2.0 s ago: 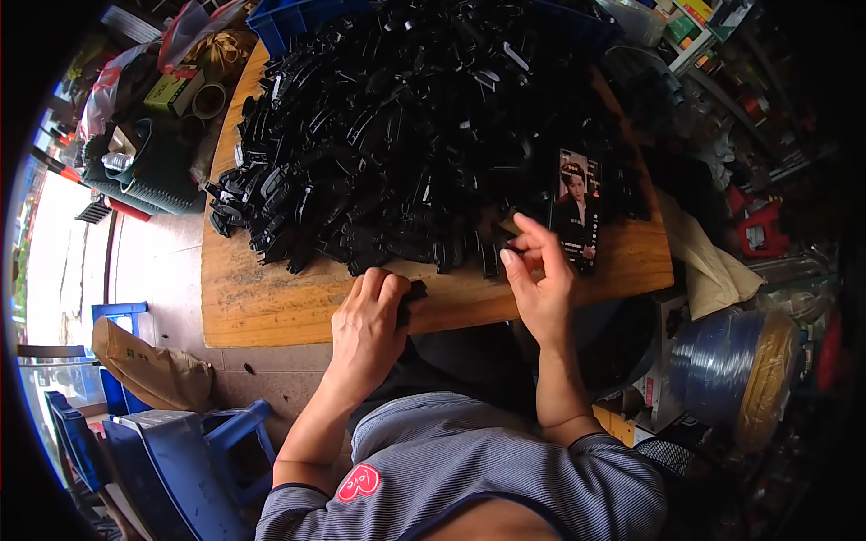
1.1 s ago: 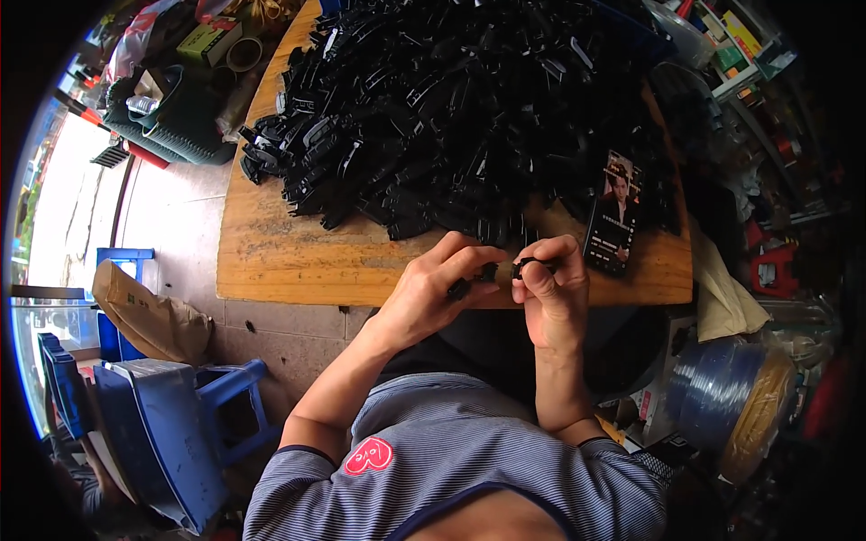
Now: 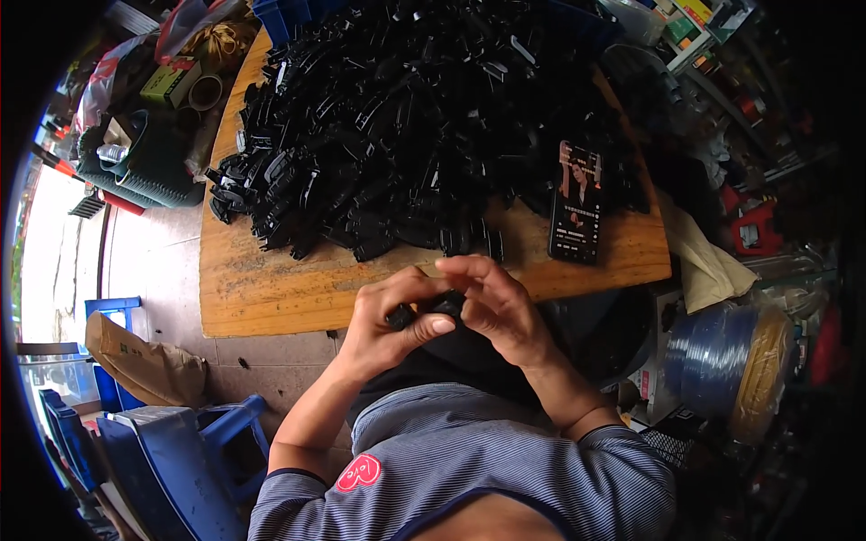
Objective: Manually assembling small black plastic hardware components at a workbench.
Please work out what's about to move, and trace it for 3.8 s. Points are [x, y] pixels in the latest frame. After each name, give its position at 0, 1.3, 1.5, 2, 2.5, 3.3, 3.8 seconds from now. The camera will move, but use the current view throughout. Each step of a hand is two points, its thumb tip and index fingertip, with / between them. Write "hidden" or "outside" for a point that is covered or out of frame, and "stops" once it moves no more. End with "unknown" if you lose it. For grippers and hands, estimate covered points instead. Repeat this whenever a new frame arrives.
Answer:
black plastic clip assembly: [399, 316] [374, 278] [385, 297] [391, 301] [387, 306] [379, 305] hidden
black plastic clip body: [436, 304] [384, 272] [405, 287] [414, 289] [411, 292] [399, 291] hidden
black plastic clip body: hidden [400, 259] [435, 275] [448, 285] [447, 288] [423, 284] outside
black plastic clip lever: hidden [436, 270] [457, 282] [470, 281] [475, 306] hidden hidden
left hand: [457, 326]/[450, 288] [378, 280]/[389, 244] [426, 297]/[420, 266] [445, 309]/[436, 275] [446, 305]/[434, 273] [428, 308]/[426, 284] outside
right hand: [462, 311]/[446, 273] [442, 282]/[433, 264] [468, 278]/[455, 263] [476, 273]/[466, 264] [482, 282]/[468, 279] [459, 261]/[468, 237] [471, 203]/[477, 195]

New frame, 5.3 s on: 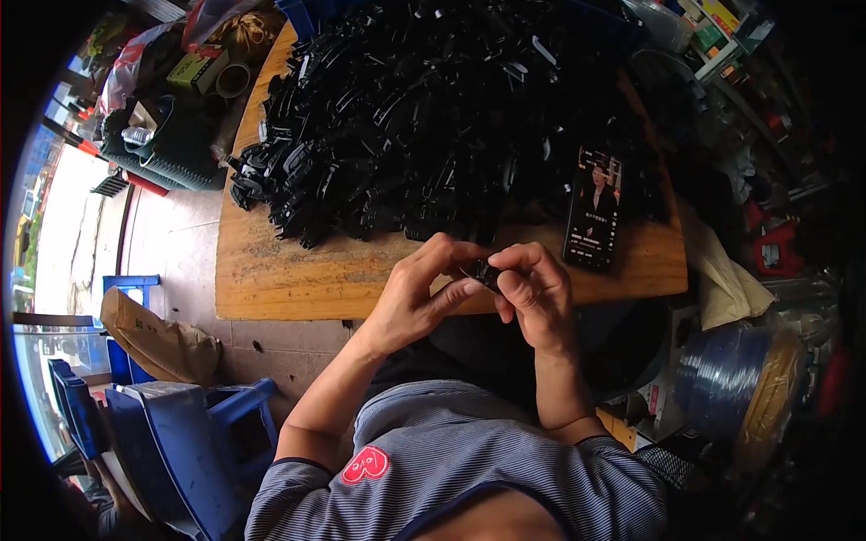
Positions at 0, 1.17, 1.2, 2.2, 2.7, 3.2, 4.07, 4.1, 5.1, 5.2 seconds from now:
black plastic clip body: [475, 270] [452, 285] [452, 284] [457, 269] [450, 268] [444, 266] [424, 286] [422, 286] [419, 287] [422, 271]
black plastic clip lever: [495, 280] [460, 283] [460, 281] hidden hidden hidden hidden hidden hidden hidden
black plastic clip lever: hidden hidden hidden [539, 234] [526, 255] [513, 259] [478, 276] [477, 276] hidden hidden
black plastic clip body: hidden hidden hidden hidden [494, 238] [487, 252] [457, 274] [456, 274] [453, 280] [442, 266]
left hand: [478, 285]/[479, 251] [440, 291]/[459, 288] [437, 289]/[459, 287] [464, 257]/[471, 237] [470, 281]/[487, 248] [467, 278]/[454, 244] [467, 299]/[462, 256] [467, 301]/[462, 258] [462, 306]/[467, 275] [461, 289]/[470, 252]
right hand: [507, 275]/[496, 262] [463, 299]/[451, 263] [459, 301]/[448, 264] [547, 235]/[548, 205] [528, 267]/[526, 239] [512, 266]/[518, 249] [496, 268]/[487, 255] [494, 272]/[486, 261] [526, 226]/[529, 210] [515, 231]/[518, 210]

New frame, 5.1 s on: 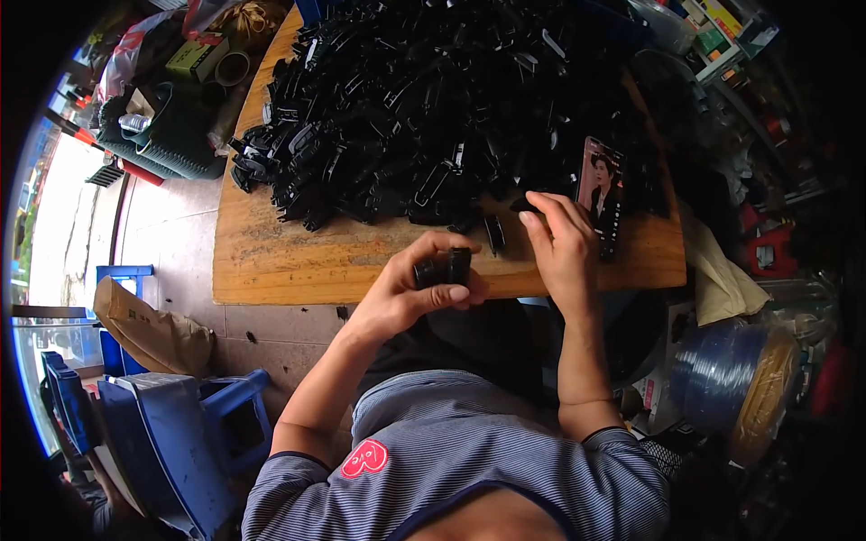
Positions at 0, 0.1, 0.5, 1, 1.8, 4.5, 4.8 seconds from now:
black plastic clip body: [459, 265] [449, 250] [448, 252] [447, 255] [450, 275] hidden hidden
black plastic clip body: [494, 233] [494, 233] [507, 250] [474, 249] [472, 277] hidden hidden
black plastic clip lever: [524, 206] [520, 213] [530, 231] [496, 248] [485, 273] hidden hidden
left hand: [469, 291]/[473, 260] [467, 273]/[476, 237] [501, 263]/[498, 239] [470, 277]/[469, 237] [474, 308]/[470, 272] unknown
right hand: [531, 214]/[534, 198] [518, 219]/[522, 198] [537, 229]/[534, 214] [512, 254]/[507, 228] [486, 289]/[473, 257] [617, 237]/[623, 200] [481, 248]/[499, 219]

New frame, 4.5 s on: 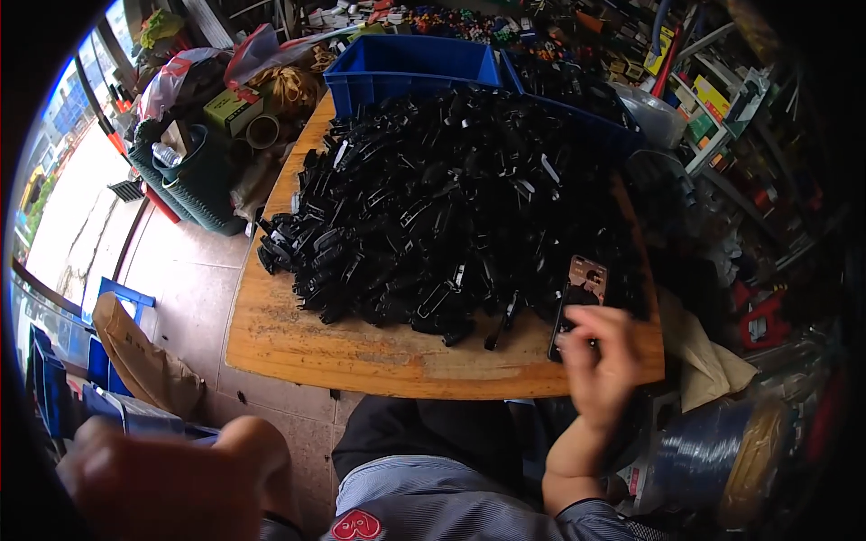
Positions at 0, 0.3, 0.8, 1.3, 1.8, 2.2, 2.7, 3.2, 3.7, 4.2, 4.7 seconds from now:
black plastic clip body: hidden hidden [463, 315] [453, 344] [455, 361] [453, 369] [457, 373] [390, 310] hidden hidden hidden
black plastic clip lever: hidden hidden [510, 328] [475, 357] [474, 367] [477, 386] [467, 372] hidden hidden hidden hidden
black plastic clip body: hidden hidden [467, 331] [467, 331] [467, 331] [467, 331] [467, 331] [467, 331] [469, 344] [470, 357] [454, 366]
black plastic clip lever: hidden hidden hidden hidden hidden hidden hidden [515, 316] [513, 350] [494, 350] [476, 375]
right hand: [588, 349]/[597, 317] [478, 351]/[496, 328] [508, 344]/[517, 327] [482, 362]/[476, 346] [481, 367]/[473, 355] [483, 373]/[470, 357] [470, 386]/[462, 350] [504, 321]/[524, 295] [522, 348]/[518, 337] [506, 355]/[508, 345] [480, 366]/[487, 366]

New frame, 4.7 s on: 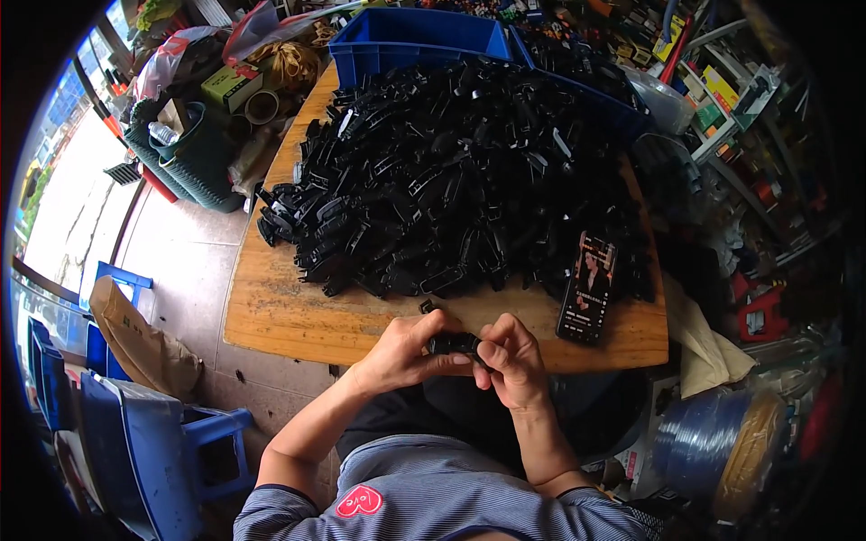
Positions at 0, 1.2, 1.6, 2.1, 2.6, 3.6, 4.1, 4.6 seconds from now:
black plastic clip body: [456, 344] [434, 339] [406, 340] [414, 340] [426, 350] [426, 345] hidden hidden
black plastic clip body: [429, 307] hidden [444, 326] [453, 326] [460, 340] [460, 327] [406, 66] hidden
black plastic clip lever: hidden hidden [481, 331] [500, 320] [475, 337] hidden hidden hidden
left hand: [464, 366]/[455, 332] [431, 349]/[446, 318] [445, 348]/[448, 315] [454, 345]/[449, 320] [462, 355]/[458, 325] [466, 354]/[459, 325] [407, 40]/[413, 43] [441, 275]/[441, 249]
right hand: [485, 343]/[491, 344] [494, 321]/[490, 310] [459, 341]/[460, 311] [486, 323]/[489, 303] [490, 336]/[464, 323] [491, 315]/[498, 286] [492, 306]/[498, 283] [523, 305]/[518, 286]

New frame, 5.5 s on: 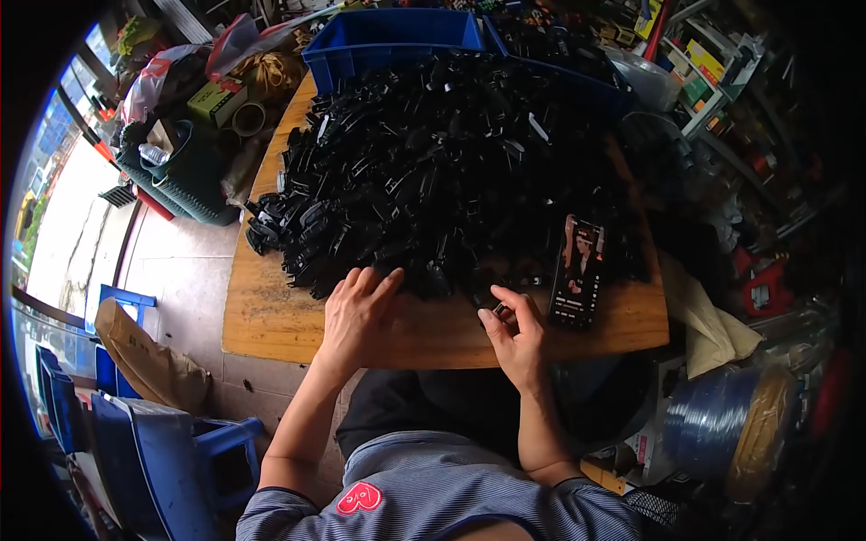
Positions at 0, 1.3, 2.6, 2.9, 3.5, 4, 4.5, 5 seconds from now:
black plastic clip lever: [505, 314] [496, 325] [455, 355] hidden hidden hidden hidden hidden
black plastic clip body: hidden [426, 316] [448, 371] [371, 318] [385, 332] [408, 360] [405, 353] [427, 368]
black plastic clip body: hidden hidden [377, 305] [377, 305] [395, 304] [453, 347] [447, 342] [450, 364]
black plastic clip lever: hidden hidden hidden [497, 320] [483, 331] [477, 337] [467, 345] [464, 349]
left hand: [399, 301]/[397, 278] [414, 328]/[412, 303] [444, 389]/[446, 362] [378, 327]/[382, 303] [389, 323]/[394, 293] [451, 365]/[451, 334] [450, 364]/[453, 329] [469, 383]/[468, 350]
right hand: [483, 312]/[495, 287] [483, 326]/[480, 308] [456, 360]/[454, 340] [481, 326]/[497, 302] [486, 339]/[496, 331] [489, 328]/[482, 325] [475, 341]/[473, 335] [461, 357]/[468, 333]

